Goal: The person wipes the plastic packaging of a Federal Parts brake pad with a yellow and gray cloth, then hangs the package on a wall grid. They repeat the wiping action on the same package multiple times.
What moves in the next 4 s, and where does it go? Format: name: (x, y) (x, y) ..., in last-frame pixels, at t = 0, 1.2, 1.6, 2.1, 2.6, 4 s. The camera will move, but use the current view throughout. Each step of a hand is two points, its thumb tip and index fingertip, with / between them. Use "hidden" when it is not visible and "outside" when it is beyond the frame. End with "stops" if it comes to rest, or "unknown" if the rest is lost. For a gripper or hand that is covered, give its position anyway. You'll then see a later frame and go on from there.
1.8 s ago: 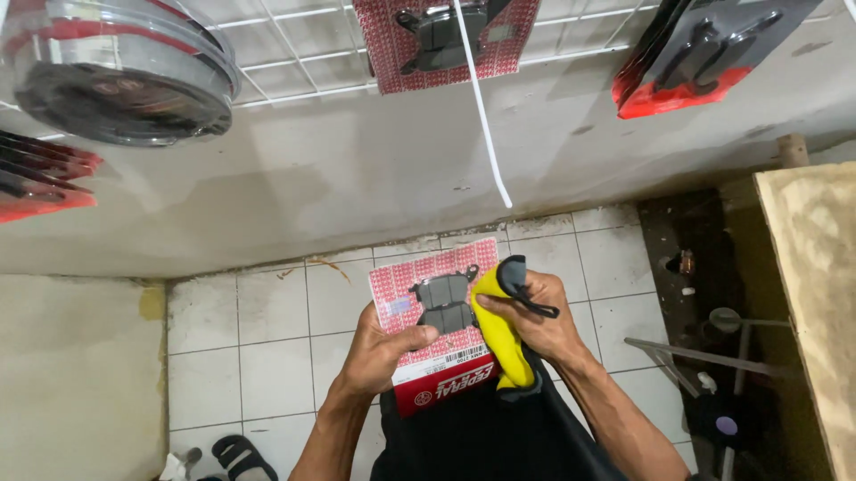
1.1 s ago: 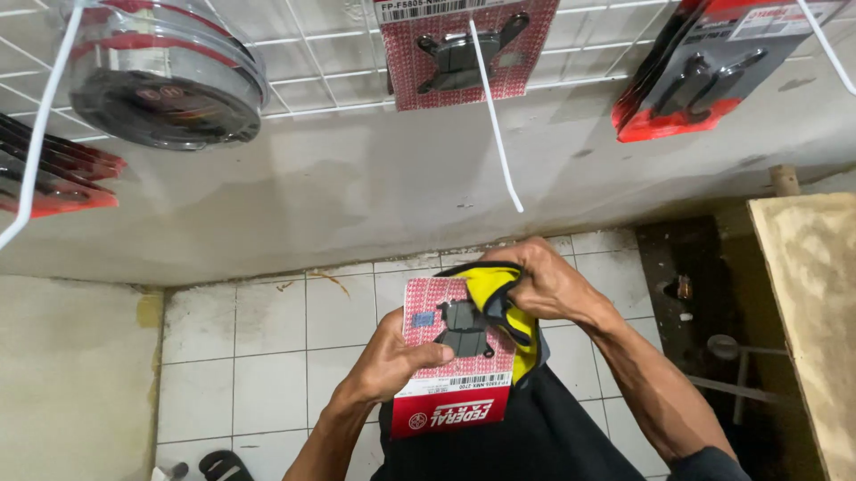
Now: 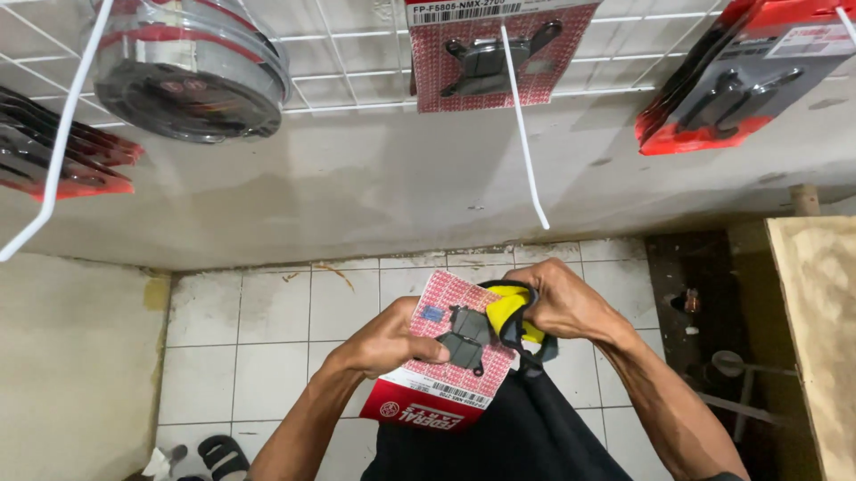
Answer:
red Federal Parts brake pad package: (445, 354) (453, 324) (447, 327) (450, 340) (438, 359) (414, 271)
yellow and gray cloth: (516, 321) (506, 309) (511, 306) (479, 260) (474, 281) (489, 287)
left hand: (443, 358)/(450, 341) (437, 324)/(434, 304) (426, 320)/(423, 307) (437, 313)/(446, 302) (415, 301)/(436, 322) (377, 285)/(417, 256)
right hand: (514, 320)/(506, 311) (501, 319)/(502, 320) (512, 314)/(511, 326) (458, 339)/(453, 276) (448, 344)/(444, 286) (462, 360)/(439, 314)

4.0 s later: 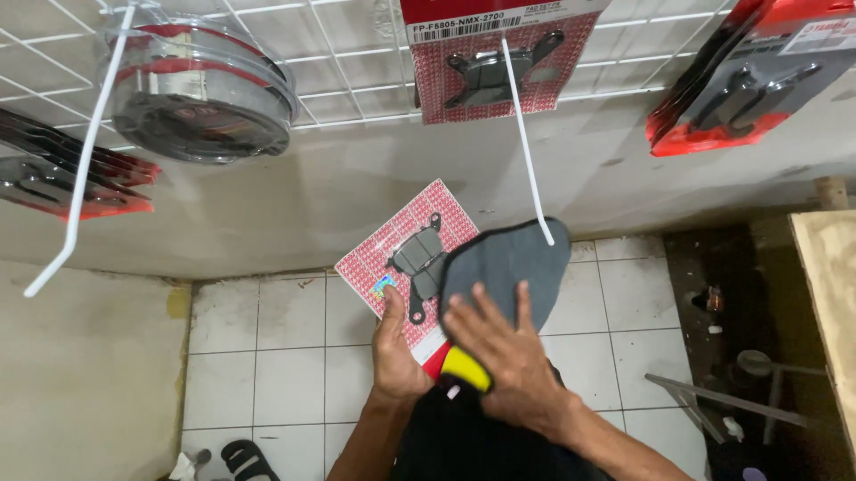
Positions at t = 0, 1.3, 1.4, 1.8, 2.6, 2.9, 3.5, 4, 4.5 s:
red Federal Parts brake pad package: (421, 278) (412, 282) (415, 284) (416, 286) (410, 295) (422, 289) (395, 296) (395, 290) (425, 298)
yellow and gray cloth: (498, 291) (484, 315) (488, 323) (471, 327) (473, 359) (468, 352) (473, 357) (483, 368) (479, 376)
left hand: (386, 292)/(425, 263) (363, 288)/(398, 256) (365, 290)/(405, 254) (366, 298)/(401, 263) (352, 303)/(390, 271) (370, 319)/(402, 285) (358, 335)/(384, 286) (350, 322)/(376, 275) (373, 365)/(372, 294)
right hand: (472, 364)/(447, 320) (461, 421)/(451, 334) (449, 389)/(454, 333) (437, 392)/(430, 344) (449, 437)/(442, 369) (431, 391)/(423, 346) (487, 317)/(492, 270) (517, 319)/(506, 317) (498, 323)/(488, 301)

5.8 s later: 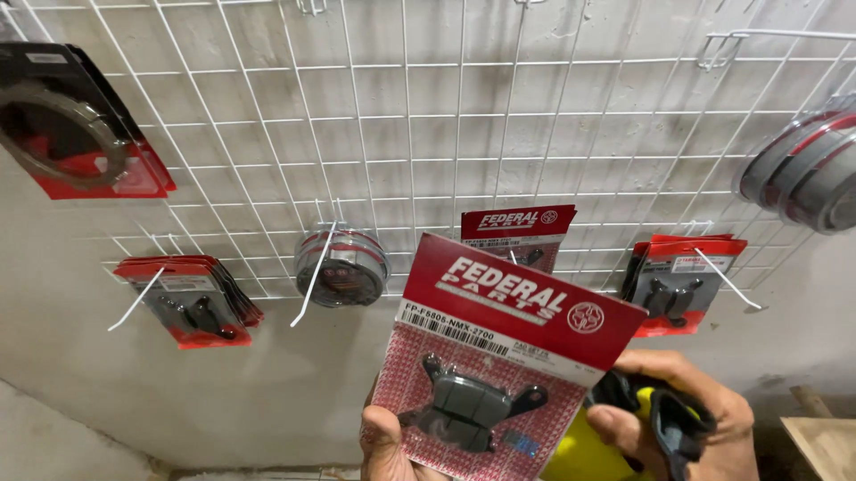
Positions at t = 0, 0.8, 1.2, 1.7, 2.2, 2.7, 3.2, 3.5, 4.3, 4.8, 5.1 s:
red Federal Parts brake pad package: (488, 374) (389, 214) (319, 152) (324, 151) (306, 112) (262, 63) (263, 46) (269, 47) (277, 45) (269, 48) (276, 50)
yellow and gray cloth: (615, 434) (515, 313) (446, 256) (426, 241) (399, 221) (374, 199) (374, 191) (376, 204) (382, 194) (372, 192) (371, 184)
right hand: (604, 422)/(607, 373) (489, 207)/(489, 174) (409, 139)/(408, 111) (384, 136)/(398, 107) (382, 95)/(384, 69) (342, 48)/(351, 29) (341, 28)/(356, 18) (348, 26)/(362, 20) (350, 27)/(359, 17) (342, 35)/(352, 28) (346, 42)/(352, 26)

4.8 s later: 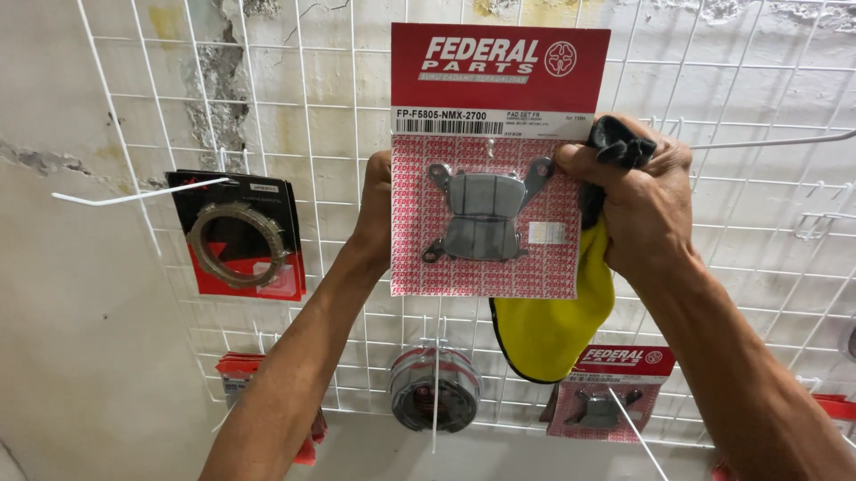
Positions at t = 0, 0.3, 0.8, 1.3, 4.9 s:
red Federal Parts brake pad package: (492, 163) (489, 165) (495, 158) (489, 153) (630, 210)
left hand: (442, 209)/(421, 207) (432, 188)/(428, 171) (429, 169)/(429, 175) (426, 168)/(429, 179) unknown
right hand: (567, 157)/(575, 152) (562, 162)/(569, 150) (550, 153)/(570, 148) (538, 153)/(560, 148) unknown

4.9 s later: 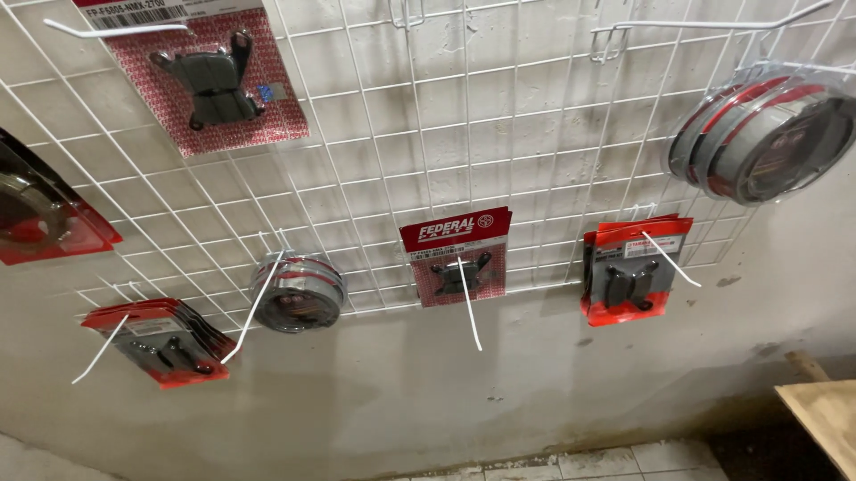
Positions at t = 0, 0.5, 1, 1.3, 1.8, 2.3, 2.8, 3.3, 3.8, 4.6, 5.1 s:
yellow and gray cloth: hidden (469, 422) (485, 435) (477, 421) (518, 427) (475, 419) (513, 443) (500, 438) (498, 440) outside (535, 477)

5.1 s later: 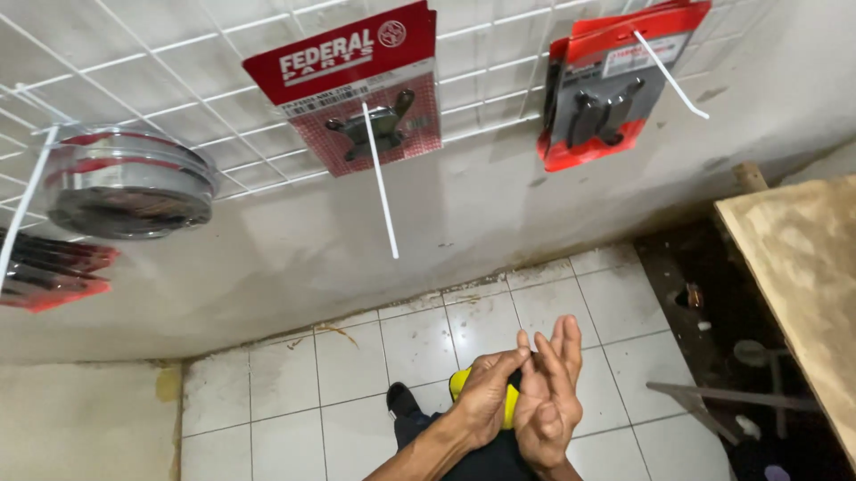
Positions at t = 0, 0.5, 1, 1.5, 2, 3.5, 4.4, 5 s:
yellow and gray cloth: (484, 390) (530, 359) (463, 334) (480, 371) (365, 369) (441, 248) (436, 262) (431, 280)
red Federal Parts brake pad package: (358, 96) (358, 96) (358, 96) (358, 96) (358, 96) (354, 94) (362, 134) (370, 155)
left hand: (525, 351)/(531, 369) (528, 338)/(525, 366) (511, 344)/(508, 375) (467, 354)/(492, 361) (433, 346)/(451, 354) (323, 174)/(293, 137) (311, 185)/(302, 156) (312, 206)/(308, 178)
right hand: (548, 403)/(534, 336) (534, 417)/(517, 325) (518, 367)/(539, 352) (474, 353)/(499, 365) (438, 383)/(436, 361) (408, 148)/(426, 92) (425, 138)/(423, 120) (438, 161)/(437, 140)

